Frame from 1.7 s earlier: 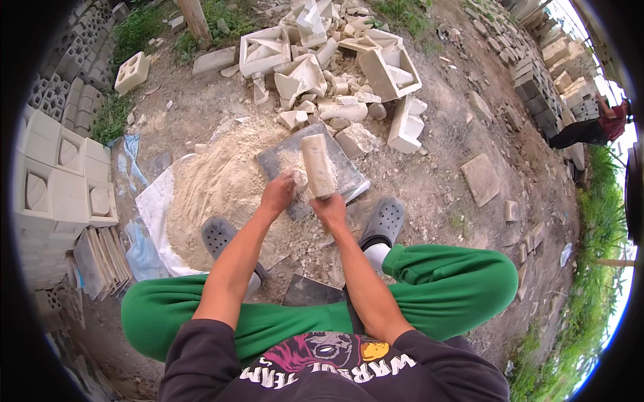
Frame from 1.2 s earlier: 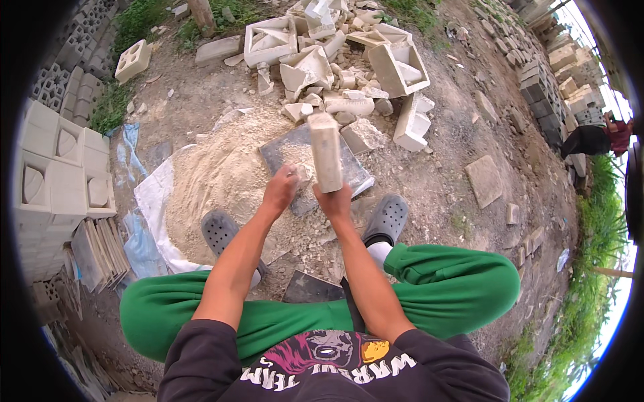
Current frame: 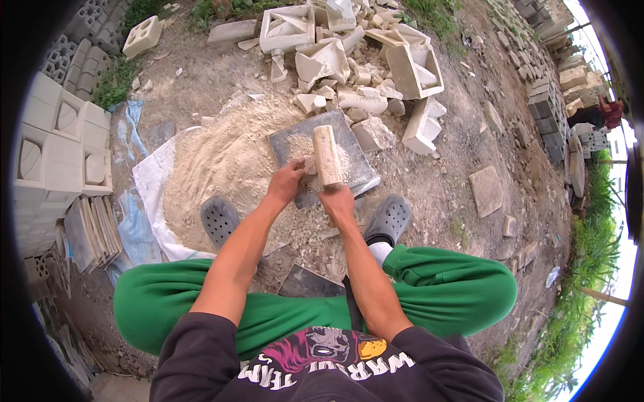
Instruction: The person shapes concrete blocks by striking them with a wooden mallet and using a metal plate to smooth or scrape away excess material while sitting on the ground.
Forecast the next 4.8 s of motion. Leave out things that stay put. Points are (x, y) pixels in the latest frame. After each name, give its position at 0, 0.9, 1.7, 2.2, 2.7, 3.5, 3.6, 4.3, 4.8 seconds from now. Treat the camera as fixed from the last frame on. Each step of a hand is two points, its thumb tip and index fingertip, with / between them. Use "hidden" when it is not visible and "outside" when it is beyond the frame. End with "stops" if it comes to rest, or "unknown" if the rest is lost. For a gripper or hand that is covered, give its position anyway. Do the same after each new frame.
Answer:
wooden mallet: (327, 157) (338, 138) (332, 160) (326, 160) (358, 158) (329, 157) (331, 151) (336, 158) (346, 138)
right hand: (323, 186)/(330, 183) (324, 177)/(333, 176) (325, 197)/(334, 197) (325, 194)/(335, 194) (347, 194)/(356, 195) (327, 196)/(335, 195) (330, 190)/(339, 189) (329, 197)/(335, 195) (327, 171)/(334, 164)

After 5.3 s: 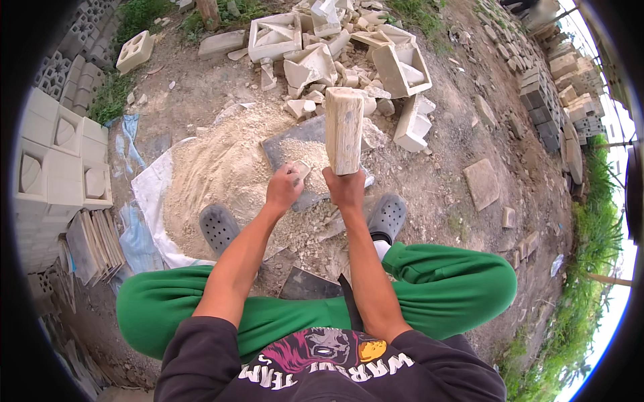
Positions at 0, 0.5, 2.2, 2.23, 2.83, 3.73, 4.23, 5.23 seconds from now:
wooden mallet: (344, 133) (332, 140) (335, 148) (334, 155) (321, 165) (335, 161) (344, 163) (322, 144)
right hand: (326, 171)/(334, 168) (319, 176)/(327, 173) (315, 183)/(325, 181) (316, 187)/(325, 184) (318, 198)/(326, 194) (329, 199)/(337, 199) (337, 198)/(344, 198) (321, 185)/(329, 184)

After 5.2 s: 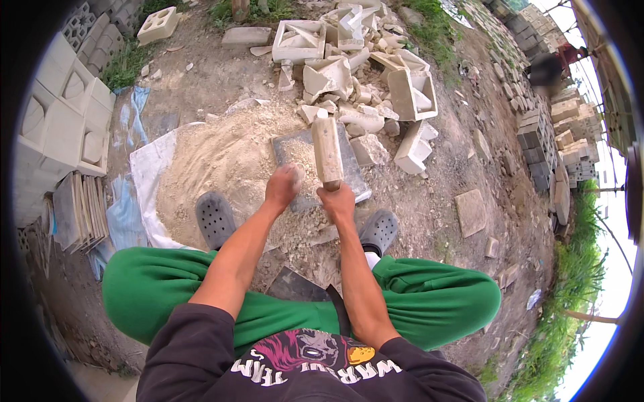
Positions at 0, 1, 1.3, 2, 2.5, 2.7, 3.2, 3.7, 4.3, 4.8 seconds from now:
wooden mallet: (327, 152) (325, 160) (323, 171) (324, 162) (319, 174) (317, 174) (319, 173) (340, 158) (324, 169) (352, 168)
small concrete chunk: (298, 176) (298, 174) (302, 174) (302, 175) (300, 175) (294, 177) (297, 159) (301, 173) (305, 174) (295, 196)
left hand: (299, 181)/(298, 170) (298, 182)/(297, 175) (301, 182)/(299, 173) (301, 180)/(300, 174) (300, 183)/(299, 173) (295, 181)/(293, 169) (293, 167)/(295, 155) (304, 181)/(302, 171) (306, 179)/(304, 176) (298, 203)/(295, 191)
right hand: (320, 191)/(327, 191) (318, 198)/(326, 198) (318, 200)/(326, 197) (323, 199)/(329, 200) (312, 208)/(319, 207) (311, 208)/(316, 208) (308, 207)/(312, 208) (320, 189)/(326, 189) (316, 200)/(323, 197) (332, 198)/(337, 201)

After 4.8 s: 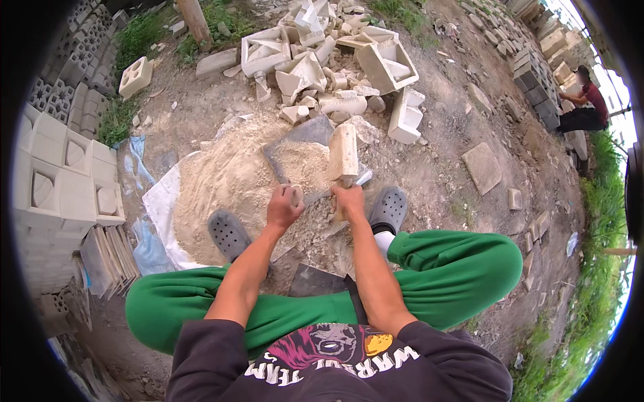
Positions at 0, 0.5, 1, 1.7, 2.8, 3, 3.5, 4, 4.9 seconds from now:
wooden mallet: (343, 155) (340, 140) (315, 165) (307, 155) (335, 167) (322, 161) (315, 164) (315, 166) (338, 162)
small concrete chunk: (295, 196) (299, 182) (293, 183) (284, 187) (289, 185) (291, 186) (292, 184) (293, 186) (292, 179)
left hand: (300, 201)/(294, 191) (305, 186)/(297, 178) (297, 188)/(292, 178) (290, 192)/(284, 182) (293, 191)/(286, 181) (294, 191)/(288, 180) (296, 190)/(288, 180) (297, 191)/(290, 181) (300, 181)/(292, 174)
right hand: (331, 188)/(339, 190) (331, 180)/(338, 180) (317, 203)/(327, 199) (310, 195)/(319, 191) (327, 200)/(337, 198) (320, 195)/(330, 192) (318, 200)/(325, 200) (320, 199)/(329, 197) (328, 194)/(335, 196)

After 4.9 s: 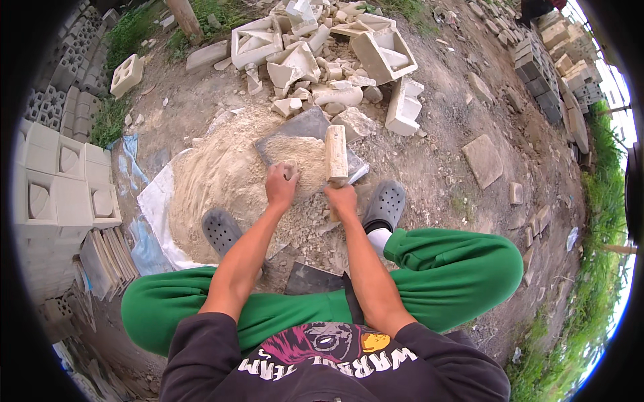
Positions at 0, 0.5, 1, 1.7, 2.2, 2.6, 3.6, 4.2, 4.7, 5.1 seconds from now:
wooden mallet: (336, 155) (335, 154) (336, 155) (337, 155) (326, 150) (312, 152) (311, 150) (310, 150) (316, 146) (306, 153)
small concrete chunk: (289, 173) (290, 164) (291, 158) (282, 176) (294, 170) stops
left hand: (297, 176)/(289, 168) (293, 173)/(288, 156) (297, 167)/(289, 149) (289, 183)/(276, 171) (292, 173)/(286, 167) (295, 174)/(294, 170) (294, 176)/(294, 170) (293, 175)/(291, 169) (293, 174)/(291, 163) (294, 174)/(294, 172)
right hand: (326, 188)/(334, 190) (325, 188)/(333, 190) (326, 188)/(332, 190) (327, 188)/(333, 189) (320, 186)/(327, 183) (315, 186)/(323, 183) (312, 184)/(320, 180) (311, 182)/(320, 178) (314, 178)/(321, 178) (309, 179)/(316, 174)

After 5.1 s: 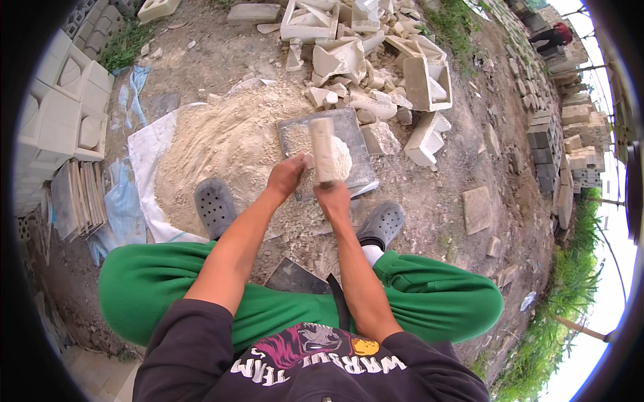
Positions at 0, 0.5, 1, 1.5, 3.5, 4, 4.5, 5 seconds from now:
wooden mallet: (325, 152) (337, 145) (358, 136) (337, 163) (338, 147) (346, 156) (346, 166) (349, 147)
left hand: (304, 168)/(303, 165) (301, 169)/(302, 167) (302, 168)/(303, 165) (307, 169)/(306, 161) (300, 165)/(298, 166) (289, 151)/(290, 147) (301, 142)/(300, 139) (301, 158)/(299, 152)
right hand: (320, 179)/(328, 175) (321, 177)/(328, 173) (337, 172)/(345, 170) (321, 195)/(326, 197) (324, 185)/(330, 186) (329, 190)/(335, 191) (328, 196)/(334, 198) (332, 184)/(340, 184)

